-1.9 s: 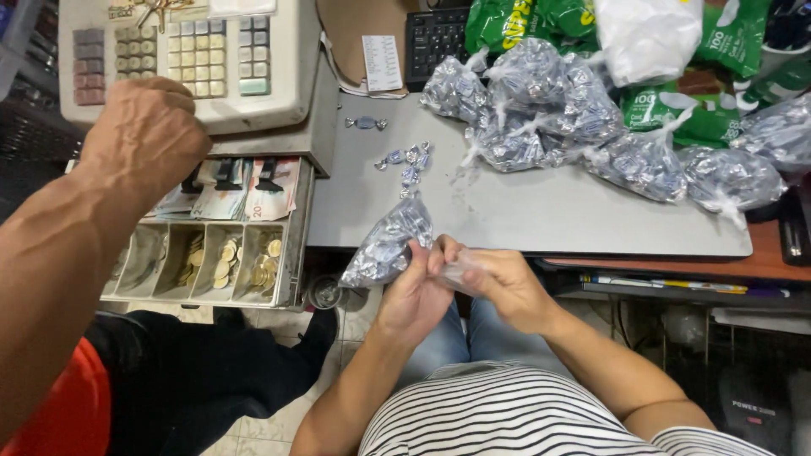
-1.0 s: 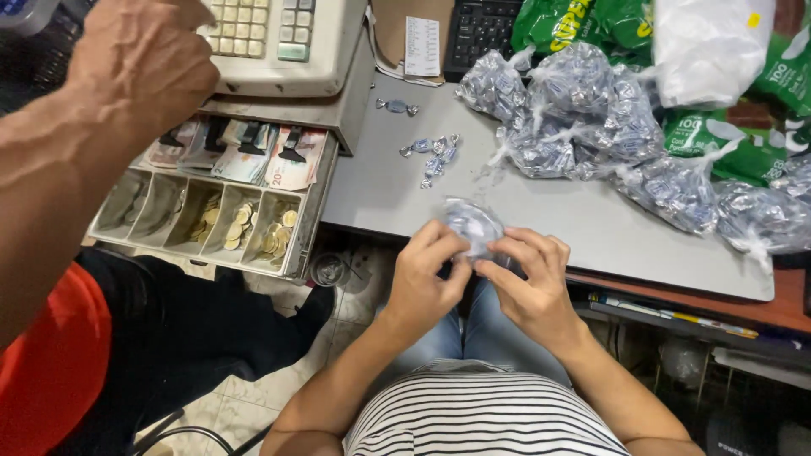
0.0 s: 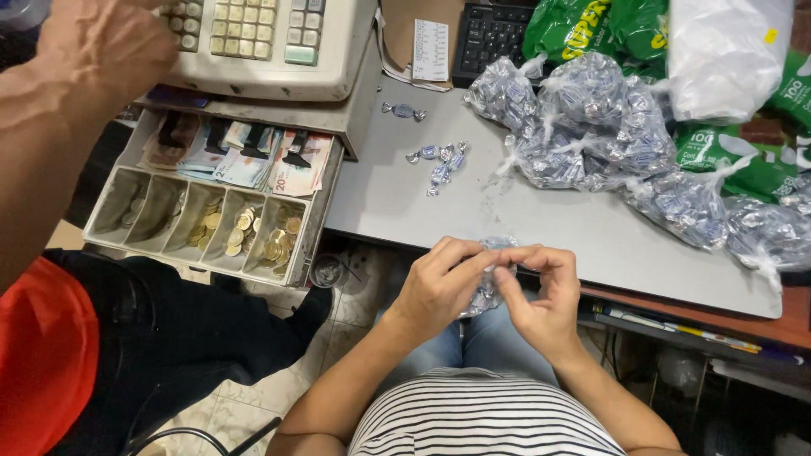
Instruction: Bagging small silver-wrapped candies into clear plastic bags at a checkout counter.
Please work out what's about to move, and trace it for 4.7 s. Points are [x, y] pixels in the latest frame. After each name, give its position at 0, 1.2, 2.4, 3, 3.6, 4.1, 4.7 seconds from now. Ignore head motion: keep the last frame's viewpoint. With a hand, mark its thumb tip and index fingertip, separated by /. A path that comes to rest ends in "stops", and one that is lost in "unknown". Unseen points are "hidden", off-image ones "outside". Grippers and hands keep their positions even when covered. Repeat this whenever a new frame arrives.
filled clear bag of silver candies: [485, 275] [472, 250] [564, 111] [580, 96] stops
left hand: [482, 259]/[496, 253] [496, 276]/[499, 241] [394, 256]/[395, 255] [396, 211]/[393, 206] [393, 212]/[394, 208] [393, 215]/[393, 211] [277, 286]/[300, 301]
right hand: [499, 267]/[529, 268] [502, 253]/[497, 251] [541, 100]/[547, 85] [382, 87]/[383, 82] [385, 89]/[386, 89] [383, 96]/[395, 92] [394, 110]/[393, 107]

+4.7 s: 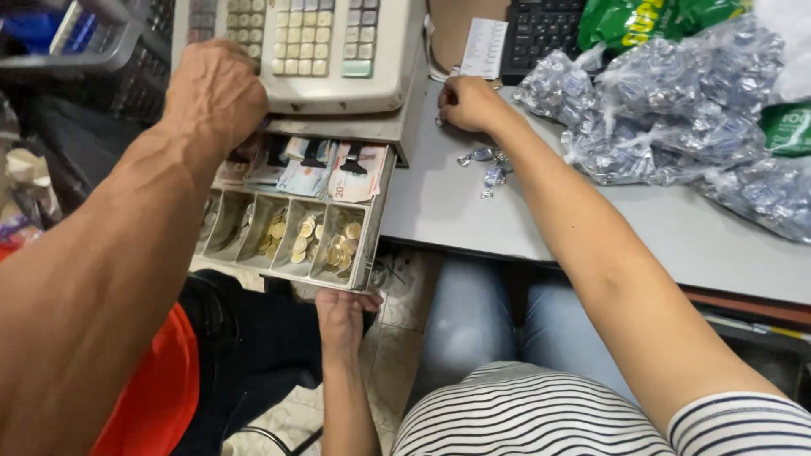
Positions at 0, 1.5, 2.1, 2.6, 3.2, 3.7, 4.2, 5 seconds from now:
white pack of plastic bags: [786, 44] [786, 44] [786, 44] [786, 44] outside outside outside outside
cash register drawer: [285, 209] [253, 175] [281, 203] [270, 195] stops
handful of silver-wrapped candies: [492, 165] [492, 165] [498, 163] [503, 161] [521, 163] stops
left hand: [346, 290]/[365, 304] [310, 268]/[341, 291] [354, 284]/[365, 297] [423, 316]/[428, 308] [725, 206]/[711, 207] outside [795, 111]/outside outside
right hand: [447, 111]/[446, 108] [381, 188]/[389, 178] [449, 166]/[439, 142] [518, 185]/[499, 158] outside outside outside outside

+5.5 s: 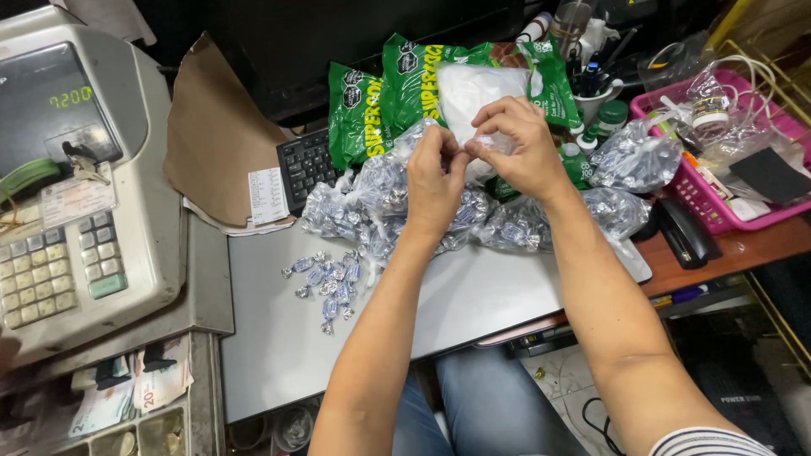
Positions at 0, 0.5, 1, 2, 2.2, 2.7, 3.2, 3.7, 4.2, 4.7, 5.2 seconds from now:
white pack of plastic bags: [479, 99] [476, 97] [488, 90] hidden hidden hidden hidden hidden hidden [453, 195] [453, 195]
small clear plastic bag: hidden [475, 149] [449, 232] outside [415, 446] [396, 445] outside outside outside [378, 445] outside
handful of silver-wrapped candies: [333, 279] [333, 279] [333, 279] [333, 279] [333, 279] [333, 279] [333, 279] [333, 279] [333, 279] [333, 279] [323, 262]
left hand: [470, 147]/[452, 150] [471, 150]/[448, 148] [366, 216]/[328, 215] outside/[358, 447] outside/[352, 434] [344, 451]/[331, 443] outside outside [378, 455]/outside outside/[352, 440] outside/[355, 445]
right hand: [467, 145]/[476, 141] [478, 145]/[485, 143] [492, 146]/[490, 132] [408, 418]/[401, 417] [423, 404]/[416, 396] [440, 392]/[449, 361] outside/[405, 427] outside/[403, 424] [404, 437]/[414, 419] [355, 294]/[299, 301] [324, 280]/[310, 278]

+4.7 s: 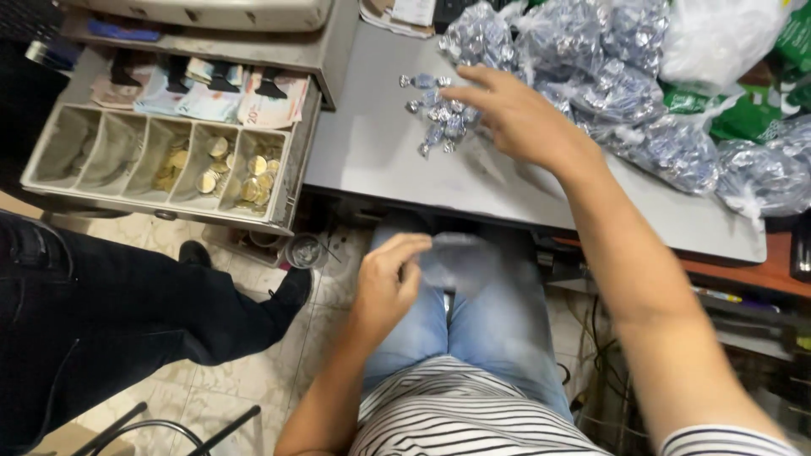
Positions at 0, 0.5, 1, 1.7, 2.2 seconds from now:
small clear plastic bag: [454, 262] [435, 284] [446, 266] [439, 254] [449, 252]
handful of silver-wrapped candies: [452, 114] [457, 88] [425, 250] [398, 268] [412, 263]
left hand: [411, 263]/[432, 246] [399, 268]/[433, 252] [429, 258]/[446, 219] [417, 272]/[426, 227] [431, 261]/[438, 221]
right hand: [499, 122]/[447, 97] [465, 98]/[451, 90] [441, 270]/[428, 242] [443, 143]/[441, 140] [432, 147]/[437, 117]

